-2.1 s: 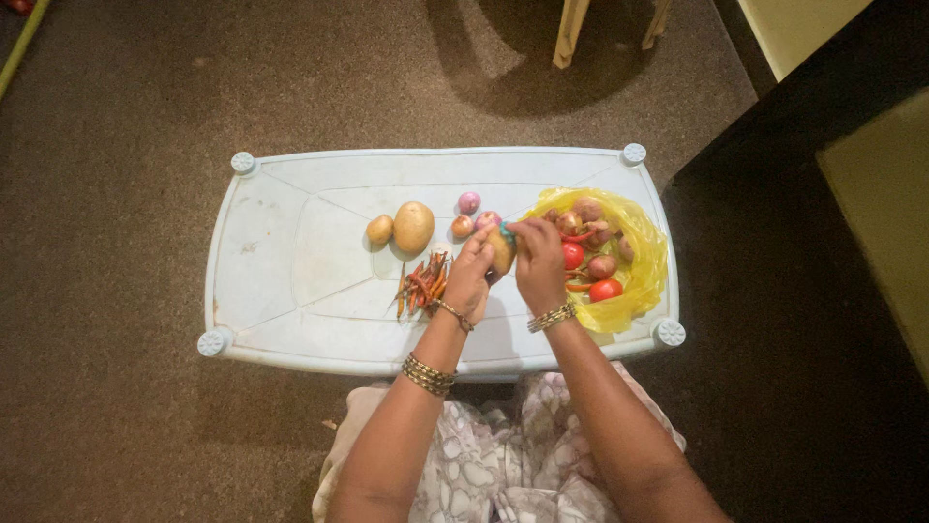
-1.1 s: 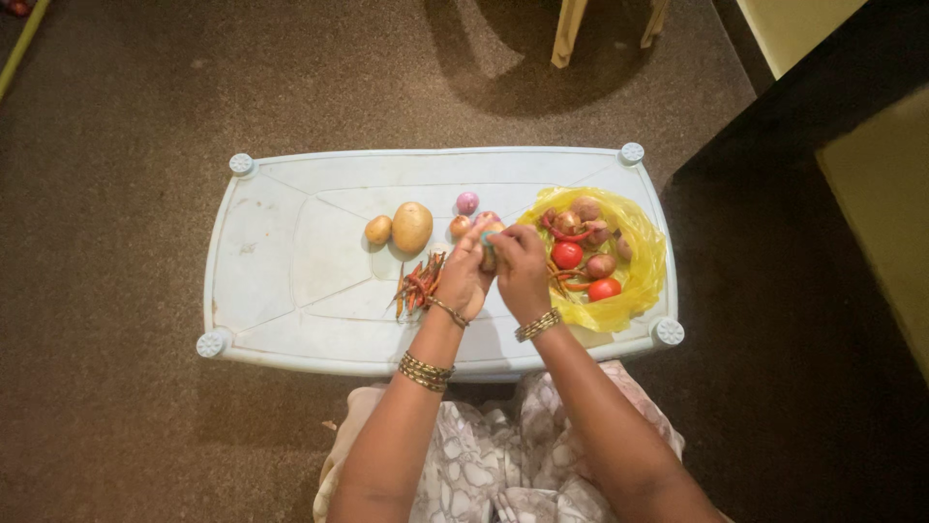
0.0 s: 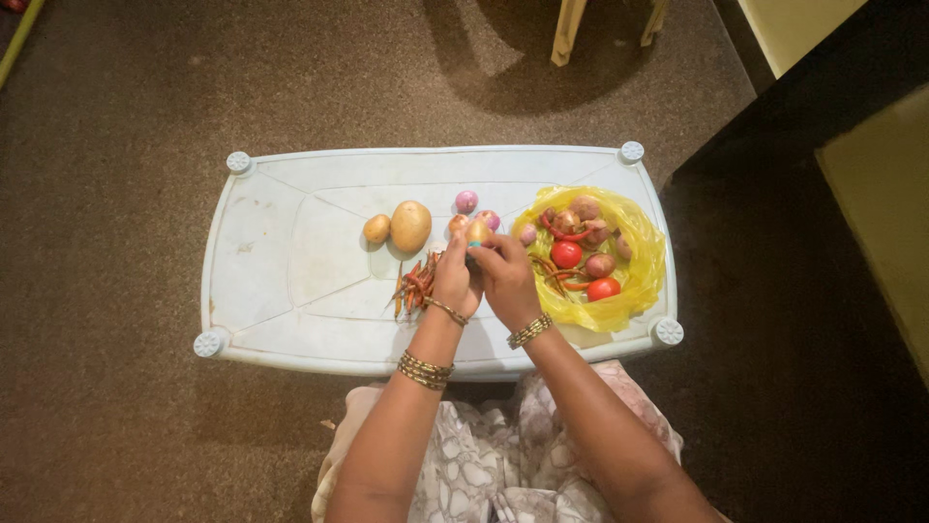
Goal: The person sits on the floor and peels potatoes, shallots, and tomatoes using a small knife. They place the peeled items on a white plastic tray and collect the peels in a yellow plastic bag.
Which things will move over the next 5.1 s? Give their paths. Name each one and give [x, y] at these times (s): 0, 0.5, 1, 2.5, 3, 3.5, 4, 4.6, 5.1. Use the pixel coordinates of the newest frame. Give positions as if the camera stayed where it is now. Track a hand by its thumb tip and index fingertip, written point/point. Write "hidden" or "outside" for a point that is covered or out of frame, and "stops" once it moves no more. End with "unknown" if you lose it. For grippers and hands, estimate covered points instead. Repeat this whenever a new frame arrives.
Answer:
oval tan potato: [478, 238] [489, 251] [473, 238] [496, 252] [471, 233] [491, 250] [483, 238] [470, 247] [468, 242]
small teal peeler: [475, 244] [493, 231] [473, 247] [508, 236] [483, 238] [497, 229] [495, 230] [470, 239] [465, 240]
left hand: [458, 231]/[480, 217] [472, 235]/[488, 220] [457, 231]/[470, 215] [484, 241]/[495, 225] [461, 227]/[472, 212] [483, 241]/[487, 217] [469, 235]/[478, 214] [454, 224]/[470, 218] [452, 225]/[464, 218]
right hand: [481, 262]/[473, 250] [505, 246]/[498, 231] [480, 265]/[471, 252] [516, 235]/[510, 226] [490, 252]/[482, 242] [504, 243]/[500, 231] [495, 247]/[497, 224] [483, 256]/[475, 235] [474, 260]/[471, 245]

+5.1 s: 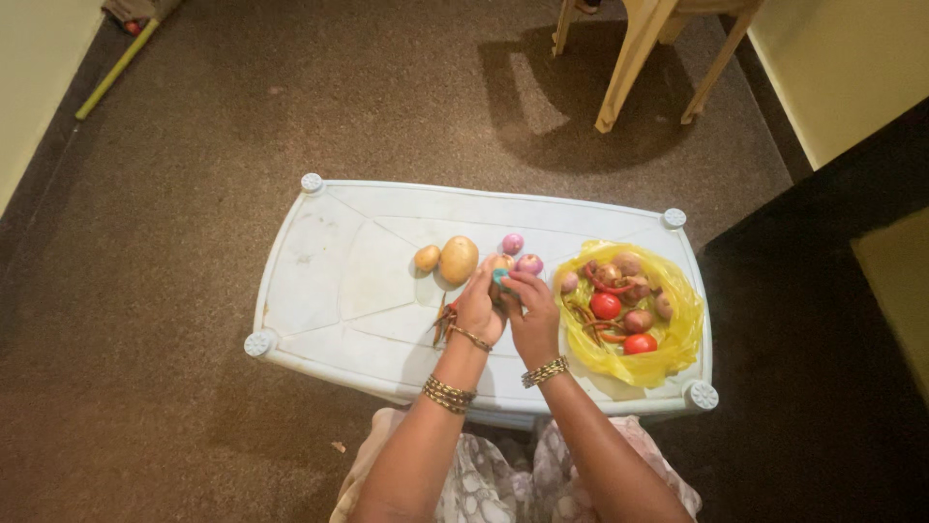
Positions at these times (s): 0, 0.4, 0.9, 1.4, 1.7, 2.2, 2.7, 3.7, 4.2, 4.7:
oval tan potato: [499, 278] [505, 277] [505, 277] [513, 286] [520, 284] [493, 268] [513, 287] [512, 280] stops
small teal peeler: [499, 275] [508, 269] [514, 268] [514, 269] [533, 261] [494, 282] [517, 266] stops
left hand: [486, 259]/[498, 253] [492, 265]/[504, 248] [491, 263]/[509, 247] [502, 264]/[520, 255] [511, 273]/[524, 257] [478, 259]/[492, 247] [508, 271]/[520, 255] [501, 269]/[511, 254] stops
right hand: [505, 295]/[505, 280] [518, 285]/[514, 271] [520, 286]/[517, 273] [521, 286]/[515, 272] [539, 276]/[536, 260] [500, 301]/[492, 286] [525, 284]/[519, 269] [528, 285]/[525, 273] [527, 286]/[522, 276] [522, 289]/[518, 276]

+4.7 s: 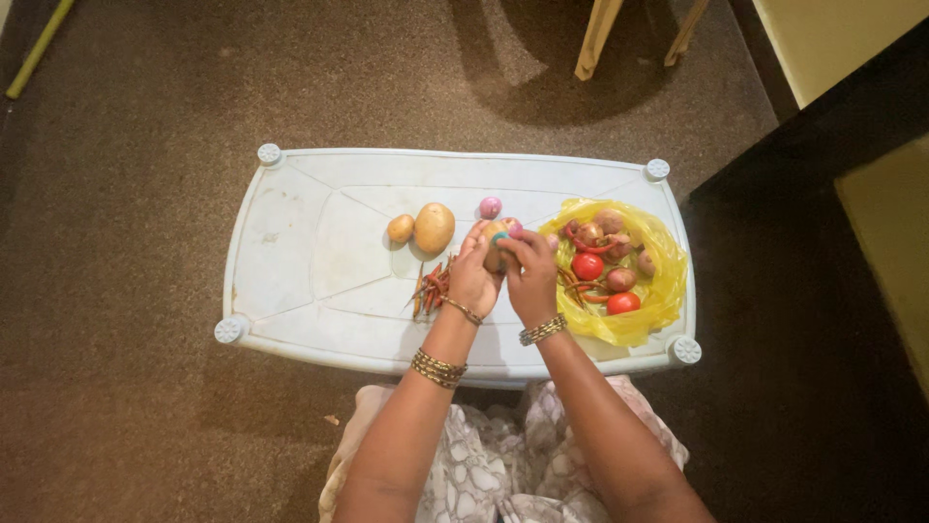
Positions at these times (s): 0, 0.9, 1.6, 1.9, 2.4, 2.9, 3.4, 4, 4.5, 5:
oval tan potato: [495, 245] [493, 244] [501, 245] [502, 242] [519, 259] [495, 239] [514, 252] [505, 238] [516, 256] [497, 242]
small teal peeler: [499, 238] [494, 241] [504, 245] [503, 248] [527, 236] [499, 250] [528, 238] [504, 241] [522, 231] [495, 245]
left hand: [481, 237]/[488, 220] [479, 235]/[488, 217] [490, 237]/[499, 220] [488, 236]/[503, 222] [516, 250]/[519, 232] [485, 237]/[491, 217] [503, 247]/[513, 227] [491, 236]/[503, 218] [505, 244]/[517, 229] [482, 236]/[495, 220]
right hand: [507, 255]/[501, 242] [504, 259]/[496, 244] [509, 262]/[503, 250] [510, 265]/[501, 252] [533, 245]/[533, 232] [506, 262]/[505, 252] [535, 247]/[534, 237] [509, 255]/[507, 245] [532, 251]/[525, 233] [499, 262]/[497, 250]

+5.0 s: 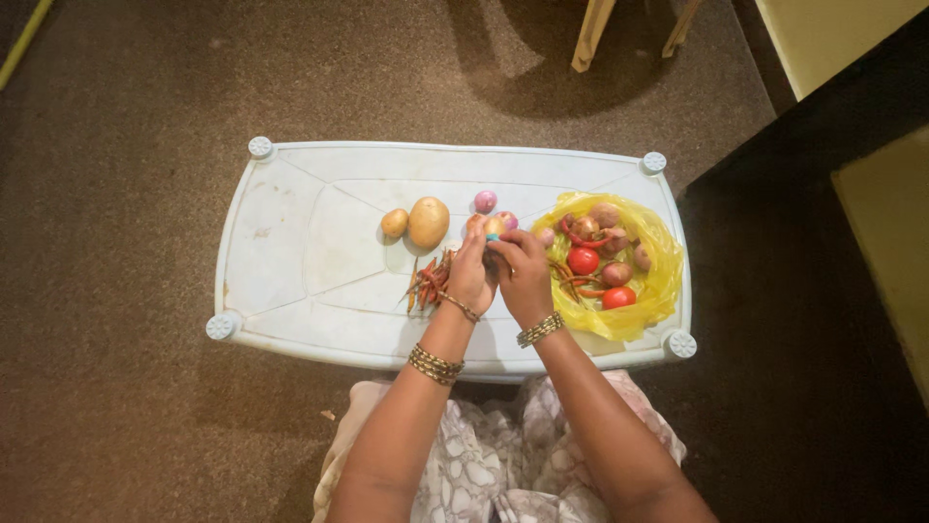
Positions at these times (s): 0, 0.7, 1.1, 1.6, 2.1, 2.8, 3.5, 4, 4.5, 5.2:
oval tan potato: [493, 235] [499, 243] [495, 237] [515, 254] [496, 237] [510, 246] [501, 245] [508, 249] [482, 242] [513, 253]
small teal peeler: [492, 238] [503, 232] [497, 237] [524, 228] [498, 246] [524, 230] [510, 235] [522, 237] [488, 246] [519, 229]
left hand: [479, 230]/[492, 213] [485, 231]/[501, 216] [482, 230]/[493, 214] [502, 241]/[517, 226] [482, 230]/[493, 215] [503, 246]/[504, 218] [491, 237]/[498, 219] [497, 232]/[506, 235] [470, 220]/[483, 219] [501, 238]/[511, 223]
right hand: [496, 256]/[493, 243] [511, 247]/[509, 236] [501, 256]/[498, 244] [529, 237]/[534, 228] [505, 260]/[501, 253] [528, 239]/[530, 231] [516, 245]/[516, 237] [526, 236]/[517, 231] [493, 260]/[493, 246] [528, 233]/[524, 222]

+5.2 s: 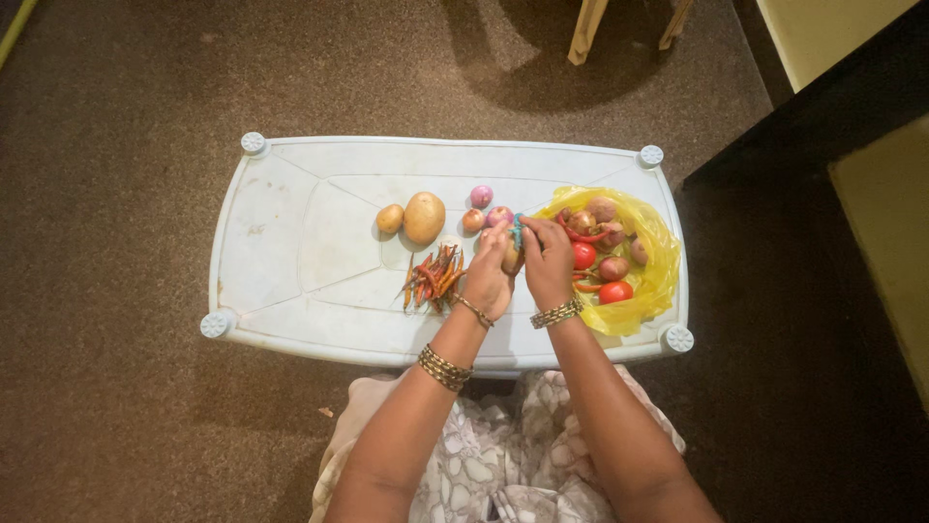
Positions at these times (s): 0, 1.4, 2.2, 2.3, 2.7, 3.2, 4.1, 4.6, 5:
oval tan potato: [511, 250] [496, 237] [500, 246] [506, 249] [488, 239] [482, 229] [483, 236] [490, 237] [502, 244]
small teal peeler: [517, 227] [506, 220] [504, 223] [513, 222] [492, 235] [479, 246] [491, 239] [496, 237] [510, 225]
left hand: [499, 236]/[509, 220] [482, 229]/[495, 213] [486, 231]/[500, 213] [490, 232]/[506, 215] [470, 221]/[483, 212] [461, 221]/[477, 207] [475, 225]/[481, 208] [483, 227]/[489, 206] [493, 235]/[500, 211]
right hand: [526, 230]/[522, 219] [504, 244]/[506, 222] [513, 239]/[507, 225] [519, 233]/[516, 221] [501, 244]/[498, 230] [487, 255]/[483, 242] [497, 248]/[498, 236] [505, 243]/[503, 232] [519, 234]/[514, 220]

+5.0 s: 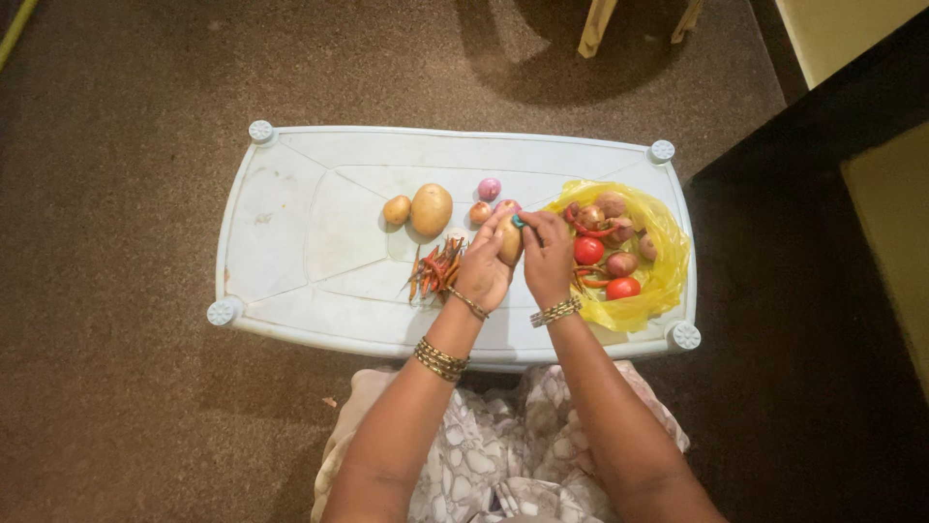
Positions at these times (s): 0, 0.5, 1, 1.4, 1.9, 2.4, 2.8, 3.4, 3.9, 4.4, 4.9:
oval tan potato: [508, 240] [492, 224] [516, 245] [492, 223] [497, 225] [511, 241] [500, 236] [519, 249] [504, 234] [525, 249] [504, 233]
small teal peeler: [517, 221] [488, 234] [523, 219] [496, 231] [498, 229] [524, 217] [506, 236] [533, 235] [510, 243] [541, 230] [508, 242]
left hand: [499, 231]/[507, 207] [473, 217]/[484, 200] [515, 236]/[520, 212] [484, 218]/[494, 202] [484, 221]/[493, 204] [498, 221]/[509, 214] [491, 224]/[501, 209] [518, 245]/[520, 224] [494, 230]/[499, 208] [511, 241]/[525, 225] [493, 228]/[501, 207]
right hand: [525, 230]/[521, 216] [491, 250]/[487, 235] [532, 226]/[526, 212] [503, 240]/[501, 232] [501, 241]/[500, 232] [531, 225]/[523, 212] [510, 248]/[512, 234] [539, 247]/[540, 235] [514, 256]/[514, 246] [547, 241]/[544, 229] [511, 260]/[508, 247]

